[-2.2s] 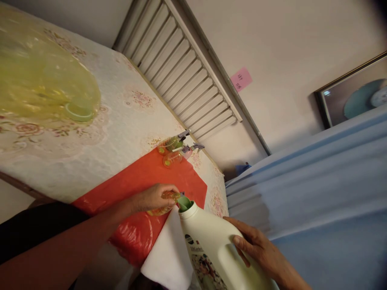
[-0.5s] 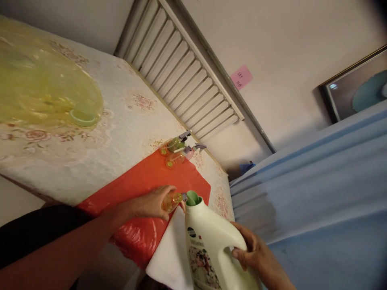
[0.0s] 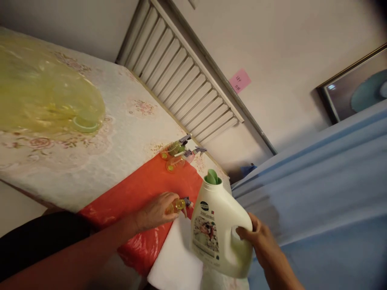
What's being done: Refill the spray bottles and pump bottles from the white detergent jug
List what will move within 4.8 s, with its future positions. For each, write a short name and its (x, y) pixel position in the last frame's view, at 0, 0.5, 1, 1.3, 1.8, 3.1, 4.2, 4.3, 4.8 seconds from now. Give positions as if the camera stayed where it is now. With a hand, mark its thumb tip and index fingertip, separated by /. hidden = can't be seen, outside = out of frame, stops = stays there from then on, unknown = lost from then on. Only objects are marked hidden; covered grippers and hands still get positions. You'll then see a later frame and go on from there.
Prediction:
white detergent jug: (218, 227) (193, 180) (166, 174) stops
yellow spray bottle: (174, 207) (172, 213) (171, 220) (171, 216) (172, 214) (175, 216) stops
grey spray head with peach trigger: (188, 204) (188, 204) (188, 204) (188, 204) (186, 203) (212, 209) (198, 214) (200, 214) (196, 212)
right hand: (237, 229)/(235, 221) (210, 189)/(211, 180) (180, 184)/(183, 175) (198, 189)/(198, 184) (190, 207)/(189, 205) (199, 204)/(201, 200) (189, 214)/(187, 212) stops

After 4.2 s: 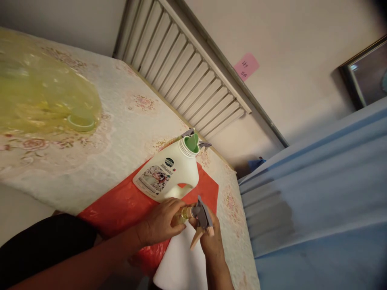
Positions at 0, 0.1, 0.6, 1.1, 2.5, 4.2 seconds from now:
grey spray head with peach trigger: (203, 216) (206, 215) (201, 214) (198, 216) (192, 212) (201, 211)
left hand: (179, 223)/(188, 209) (179, 223)/(188, 208) (181, 221)/(189, 209) (182, 223)/(189, 210) (187, 221)/(187, 219) (187, 218)/(186, 210)

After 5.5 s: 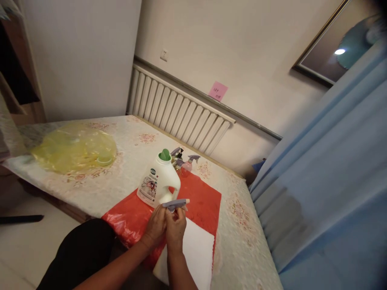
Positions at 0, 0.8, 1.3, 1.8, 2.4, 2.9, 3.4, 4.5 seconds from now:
yellow spray bottle: hidden (155, 218) (148, 226) (164, 215) outside hidden hidden (167, 222)
right hand: (169, 210)/(170, 209) (168, 210)/(170, 209) (168, 211)/(169, 211) (169, 211)/(168, 214) (168, 210)/(167, 214) (169, 210)/(168, 213) (169, 211)/(167, 213) (187, 248)/(183, 244)

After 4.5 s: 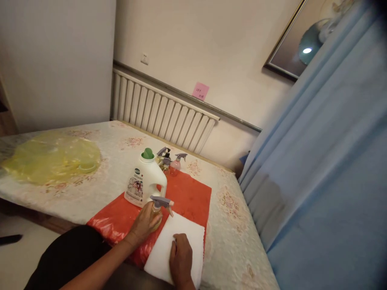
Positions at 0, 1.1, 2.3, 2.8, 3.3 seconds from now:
yellow spray bottle: (154, 219) (155, 219) (183, 207) (189, 203) (189, 204)
grey spray head with peach trigger: (162, 202) (162, 203) (192, 192) (197, 191) (198, 192)
left hand: (159, 213)/(158, 208) (160, 207)/(159, 206) (187, 197)/(187, 197) (192, 195)/(192, 194) (174, 207)/(174, 210)

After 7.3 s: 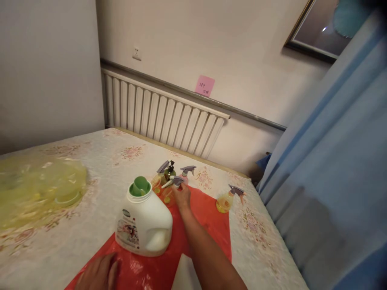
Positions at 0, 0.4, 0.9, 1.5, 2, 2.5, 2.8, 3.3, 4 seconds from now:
orange spray bottle: (177, 201) (188, 208) (182, 289) outside outside outside outside outside outside
grey spray head with pale green trigger: (182, 185) (198, 188) (200, 237) (155, 272) (151, 275) (151, 288) (152, 286) (154, 286) (161, 282)

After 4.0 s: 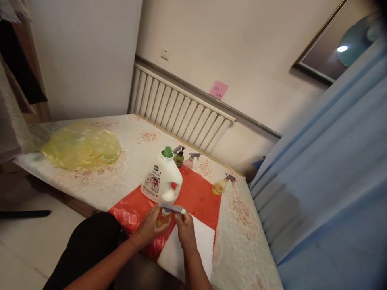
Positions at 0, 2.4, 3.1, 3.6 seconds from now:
white detergent jug: (162, 178) (162, 178) (158, 178) (166, 162)
grey spray head with pale green trigger: (174, 209) (189, 203) stops
left hand: (167, 221)/(167, 209) (164, 223)/(165, 207) (163, 228)/(165, 209) (164, 228)/(166, 208)
right hand: (176, 214)/(173, 207) (193, 197)/(194, 196) (167, 179)/(169, 179) (175, 163)/(179, 163)

